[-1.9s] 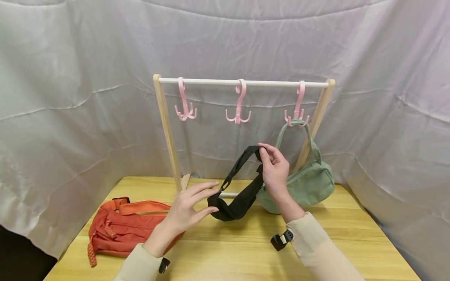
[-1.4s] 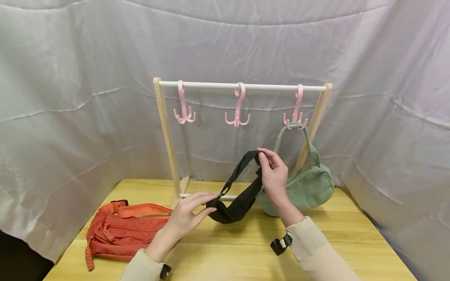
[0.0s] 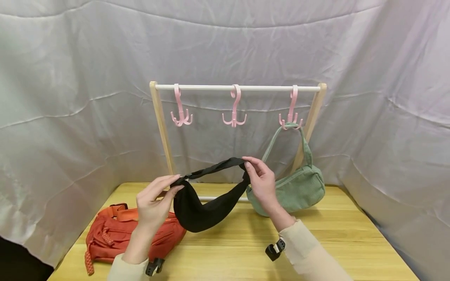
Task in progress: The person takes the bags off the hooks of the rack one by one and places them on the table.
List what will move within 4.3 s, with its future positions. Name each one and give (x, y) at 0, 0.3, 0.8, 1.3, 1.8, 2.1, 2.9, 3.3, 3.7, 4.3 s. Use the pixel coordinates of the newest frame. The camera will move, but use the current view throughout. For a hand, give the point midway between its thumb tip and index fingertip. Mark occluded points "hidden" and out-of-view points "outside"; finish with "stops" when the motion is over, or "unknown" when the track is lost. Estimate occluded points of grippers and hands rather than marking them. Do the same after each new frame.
black crescent bag: (207, 212) (199, 213) (194, 216) (194, 217) (200, 219) (204, 222) (213, 224) (218, 227) (224, 230) (229, 232)
left hand: (181, 182) (177, 179) (167, 176) (162, 176) (162, 176) (165, 176) (168, 179) (173, 181) (180, 186) (187, 190)
right hand: (245, 160) (238, 167) (228, 179) (238, 183) (249, 188) (250, 189) (261, 193) (265, 197) (269, 199) (272, 200)

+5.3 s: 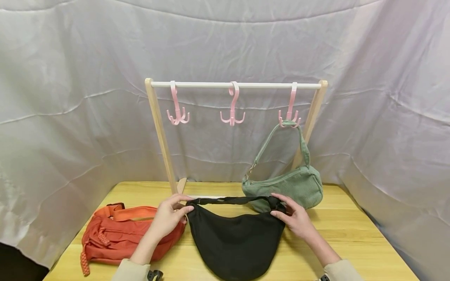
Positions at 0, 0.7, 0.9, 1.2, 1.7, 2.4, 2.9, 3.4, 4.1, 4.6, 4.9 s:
black crescent bag: (236, 242) (238, 244) (237, 245) (235, 247) (232, 249) (231, 250) (232, 251) stops
left hand: (195, 205) (198, 208) (197, 209) (195, 211) (194, 214) (193, 218) (193, 217) (195, 216) (204, 201) (212, 190) (216, 184)
right hand: (274, 203) (272, 203) (272, 205) (269, 208) (266, 214) (266, 216) (268, 216) (271, 215) (281, 204) (294, 193) (301, 188)

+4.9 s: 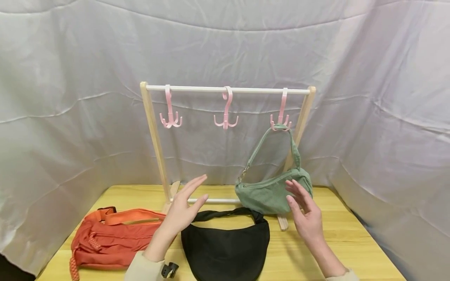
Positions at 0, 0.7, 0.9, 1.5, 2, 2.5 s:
left hand: (209, 186) (215, 172) (215, 168) (223, 156) (232, 151) (241, 146)
right hand: (292, 189) (301, 172) (301, 166) (298, 153) (300, 139) (296, 124)

